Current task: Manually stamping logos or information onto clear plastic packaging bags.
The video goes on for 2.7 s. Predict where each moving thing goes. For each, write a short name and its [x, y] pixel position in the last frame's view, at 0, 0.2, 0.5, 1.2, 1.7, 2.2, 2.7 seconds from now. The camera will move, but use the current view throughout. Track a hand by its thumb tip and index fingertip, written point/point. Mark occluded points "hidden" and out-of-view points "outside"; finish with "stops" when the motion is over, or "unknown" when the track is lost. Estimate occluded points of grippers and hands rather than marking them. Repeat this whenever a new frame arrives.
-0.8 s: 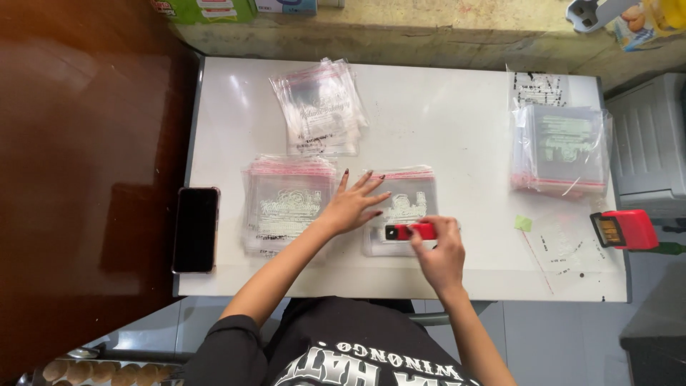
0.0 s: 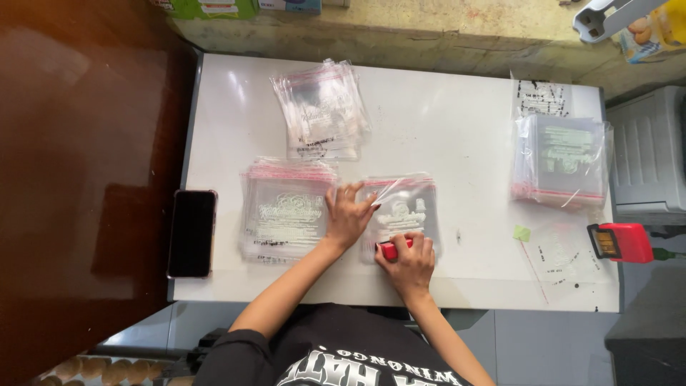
slim red and black stamp: [399, 249] [407, 248] [472, 246] [472, 235] [478, 240] stops
clear printed plastic bag with pink strip: [401, 219] [398, 220] [397, 223] [283, 227] [292, 221] stops
left hand: [375, 210]/[375, 196] [373, 210]/[377, 195] [358, 199]/[365, 186] [257, 201]/[258, 188] [269, 194]/[250, 167] [400, 262]/[421, 232] [378, 250]/[444, 251]
right hand: [380, 249]/[395, 242] [396, 250]/[411, 243] [464, 243]/[480, 240] [458, 235]/[473, 220] [505, 252]/[485, 234] [450, 272]/[396, 247] [447, 273]/[378, 256]

